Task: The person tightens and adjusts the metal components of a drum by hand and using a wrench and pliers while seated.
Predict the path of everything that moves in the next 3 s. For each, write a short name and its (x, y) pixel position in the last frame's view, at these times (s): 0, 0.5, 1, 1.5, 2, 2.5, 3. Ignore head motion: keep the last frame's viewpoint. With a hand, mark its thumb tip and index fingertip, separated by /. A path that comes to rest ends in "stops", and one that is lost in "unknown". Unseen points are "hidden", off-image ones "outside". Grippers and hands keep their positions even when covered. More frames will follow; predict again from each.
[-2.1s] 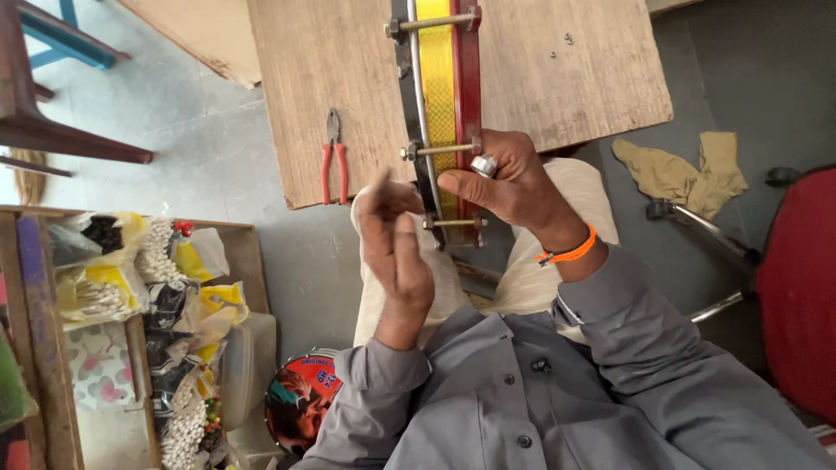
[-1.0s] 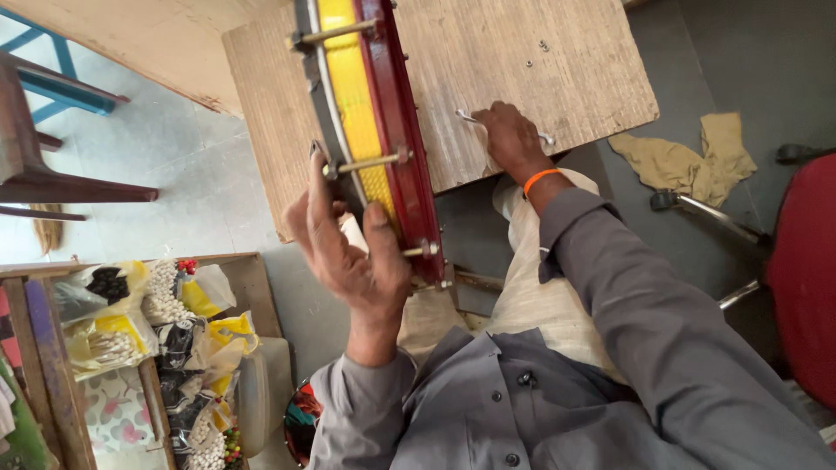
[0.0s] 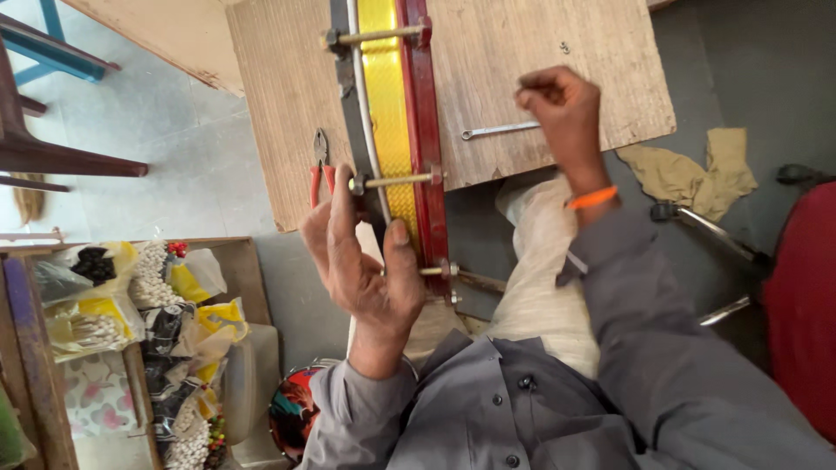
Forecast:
red and yellow drum: (389, 131) (406, 181) (410, 181) (411, 181) (406, 180) (408, 189) (402, 163)
silver ring wrench: (509, 128) hidden hidden hidden hidden hidden (521, 141)
small metal nut: (520, 91) (420, 317) (400, 323) (382, 361) (377, 357) (389, 320) (313, 299)
left hand: (397, 220)/(336, 174) (402, 238)/(348, 194) (407, 237)/(355, 195) (407, 237)/(356, 197) (401, 234)/(351, 194) (402, 226)/(345, 189) (395, 207)/(343, 167)
right hand: (526, 94)/(526, 83) (462, 197)/(477, 177) (455, 203)/(468, 180) (448, 209)/(456, 196) (444, 210)/(457, 194) (448, 195)/(468, 187) (504, 156)/(496, 135)

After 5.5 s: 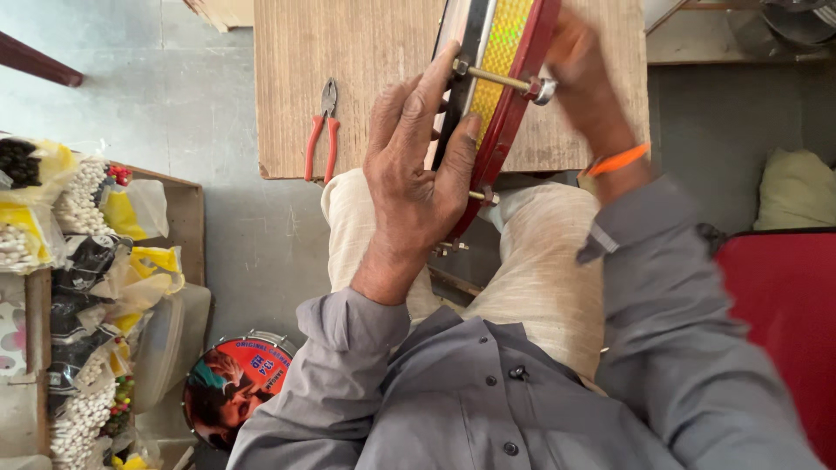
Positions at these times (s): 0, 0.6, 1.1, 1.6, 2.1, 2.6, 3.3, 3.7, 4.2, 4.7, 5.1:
red and yellow drum: (494, 85) (490, 86) (500, 77) (493, 74) (492, 72) (495, 63) (489, 67) (501, 86) (499, 85) (499, 86) (487, 85)
silver ring wrench: (549, 72) (571, 194) (593, 38) (529, 115) (580, 201) (597, 5) (564, 44) (591, 47) (588, 61) (572, 62) (541, 78)
red-handled pliers: (324, 128) (324, 128) (324, 128) (324, 128) (324, 128) (324, 128) (324, 128) (324, 128) (315, 114) (296, 175) (266, 200)
left hand: (472, 117)/(445, 55) (473, 115)/(447, 59) (473, 156)/(451, 97) (471, 92)/(445, 24) (476, 102)/(448, 40) (474, 127)/(452, 61) (481, 47)/outside (470, 96)/(461, 45) (331, 139)/(302, 111) (302, 169)/(304, 163) (285, 238)/(294, 201)
right hand: (532, 35)/(520, 31) (561, 298)/(567, 297) outside (490, 194)/(474, 207) (581, 304)/(608, 295) outside (533, 132)/(501, 132) (546, 147)/(517, 130) (545, 160)/(516, 142) (543, 150)/(504, 152) (526, 148)/(479, 154)

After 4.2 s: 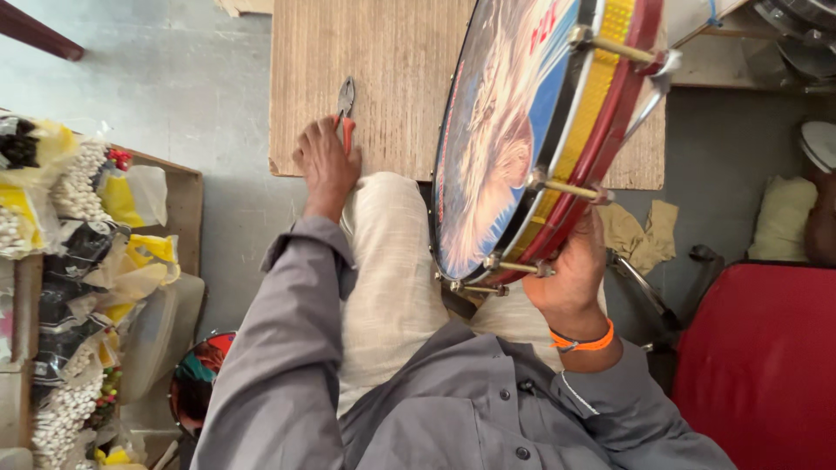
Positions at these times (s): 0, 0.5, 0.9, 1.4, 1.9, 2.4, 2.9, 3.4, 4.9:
red and yellow drum: (549, 124) (550, 128) (542, 129) (533, 123) (541, 112) (578, 110) (622, 125) (581, 126) (536, 125)
silver ring wrench: (647, 111) (631, 111) (599, 127) (579, 126) (574, 124) (557, 129) (618, 186) (637, 4) (583, 15)
red-handled pliers: (341, 123) (317, 184) (303, 225) (517, 287) (587, 202) (580, 194) (590, 201) (613, 212) (583, 214)
left hand: (355, 150)/(329, 120) (323, 178)/(325, 171) (313, 261)/(325, 224) (499, 417)/(500, 233) (542, 293)/(536, 178) (538, 263)/(528, 196) (539, 285)/(550, 213) (552, 306)/(559, 236) (535, 299)/(541, 249)
right hand: (591, 206)/(559, 183) (590, 197)/(548, 193) (577, 197)/(524, 196) (569, 194)/(516, 190) (567, 191)/(506, 183) (539, 213)/(514, 185) (572, 315)/(593, 313) (647, 56)/(636, 42) (599, 33)/(598, 4)

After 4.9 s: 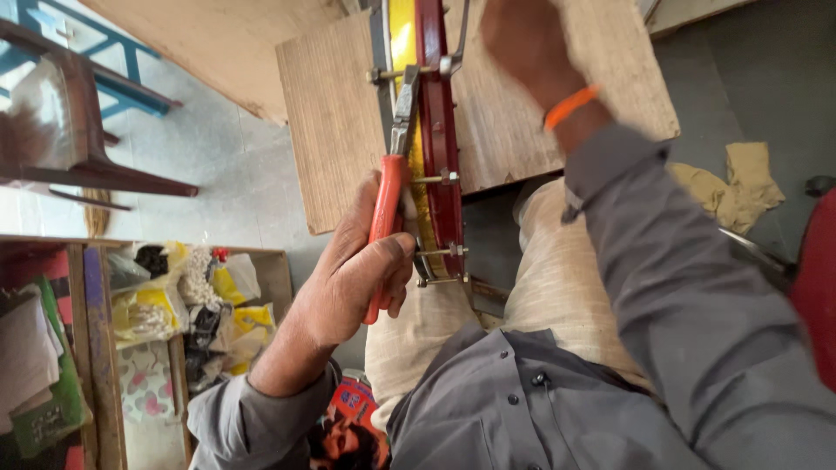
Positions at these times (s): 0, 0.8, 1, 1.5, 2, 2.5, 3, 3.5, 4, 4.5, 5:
silver ring wrench: (464, 23) (482, 87) (463, 15) (468, 141) (470, 181) (469, 144) (468, 122) (476, 109) (470, 39) (465, 39) (462, 46)
red-handled pliers: (395, 176) (389, 190) (389, 179) (398, 177) (390, 198) (390, 190) (396, 177) (399, 203) (378, 251) (299, 214) (337, 174)
left hand: (398, 249)/(410, 213) (400, 253)/(414, 216) (402, 253)/(415, 211) (401, 251)/(415, 204) (403, 260)/(418, 222) (405, 266)/(419, 210) (400, 257)/(412, 199) (405, 256)/(424, 210) (370, 274)/(429, 232) (327, 239)/(323, 235) (351, 190)/(339, 180)
right hand: (485, 30)/(472, 10) (478, 119)/(523, 73) (477, 6)/outside (476, 229)/(482, 216) (463, 292)/(490, 271) unknown

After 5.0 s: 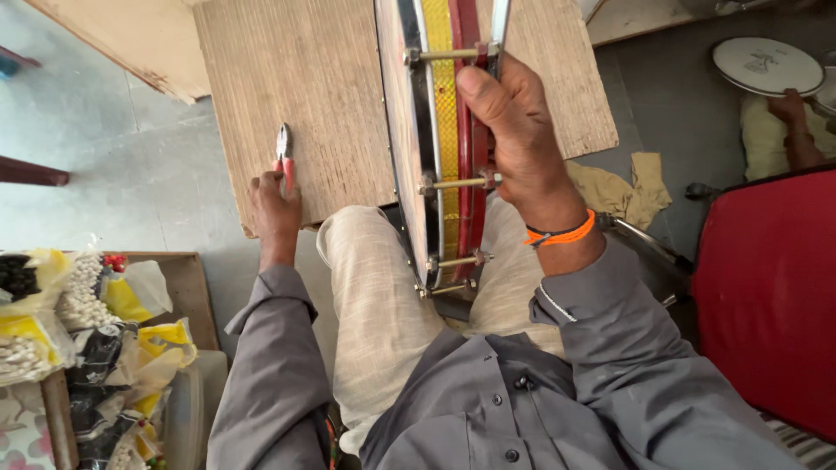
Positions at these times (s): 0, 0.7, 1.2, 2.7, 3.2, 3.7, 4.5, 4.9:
red and yellow drum: (441, 124) (378, 148) (360, 102) (377, 60) (376, 17) (374, 32) (401, 103) (397, 109)
silver ring wrench: (498, 37) (426, 181) (387, 148) (479, 118) stops
left hand: (296, 182)/(280, 170) (447, 325)/(422, 276) (389, 246)/(372, 211) (370, 135)/(299, 85) (381, 100)/(287, 58) (381, 102)/(294, 64) (400, 156)/(351, 115) (395, 164)/(339, 123)
right hand: (473, 80)/(444, 70) (408, 252)/(405, 233) (387, 206)/(377, 188) (487, 118)/(485, 116) (557, 72)/(557, 65) (540, 58)/(547, 62) (461, 88)/(455, 65) (446, 99)/(443, 71)

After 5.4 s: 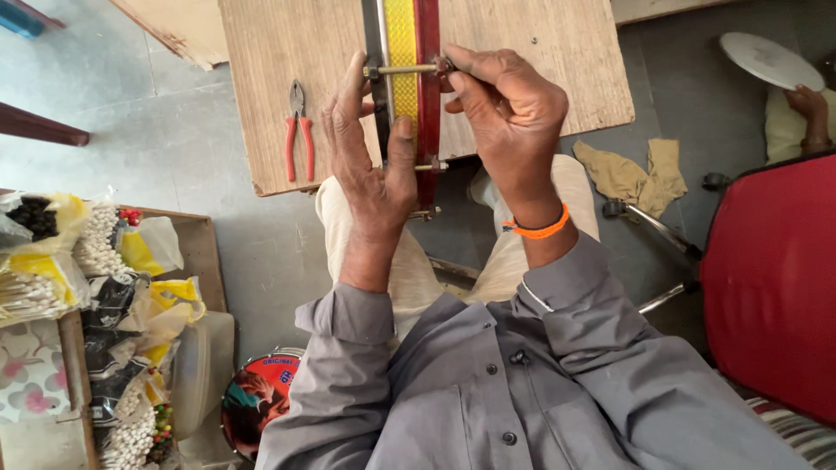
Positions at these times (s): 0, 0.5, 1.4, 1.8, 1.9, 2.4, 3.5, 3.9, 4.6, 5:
red and yellow drum: (405, 72) (405, 80) (396, 81) (395, 75) (392, 68) (352, 44) (355, 41) (388, 61) (378, 60) (386, 72)
silver ring wrench: (489, 104) (489, 104) (489, 104) (489, 104) (489, 104) (489, 104) (489, 104) (491, 109) (494, 116) (521, 65)
small metal nut: (448, 64) (449, 64) (438, 76) (438, 81) (438, 82) (427, 84) (436, 75) (431, 74) (417, 24) (426, 55)
left hand: (406, 119)/(357, 74) (406, 118)/(356, 74) (390, 115)/(345, 74) (386, 121)/(345, 79) (384, 123)/(348, 88) (374, 133)/(333, 99) (379, 132)/(338, 98) (372, 118)/(338, 82) (360, 72)/(322, 16) (366, 100)/(326, 36)
right hand: (456, 74)/(453, 47) (447, 73)/(456, 55) (428, 87)/(445, 70) (432, 89)/(449, 74) (438, 82)/(449, 80) (419, 97)/(433, 77) (438, 95)/(446, 96) (434, 109)/(435, 105) (497, 128)/(501, 101) (523, 79)/(520, 64)

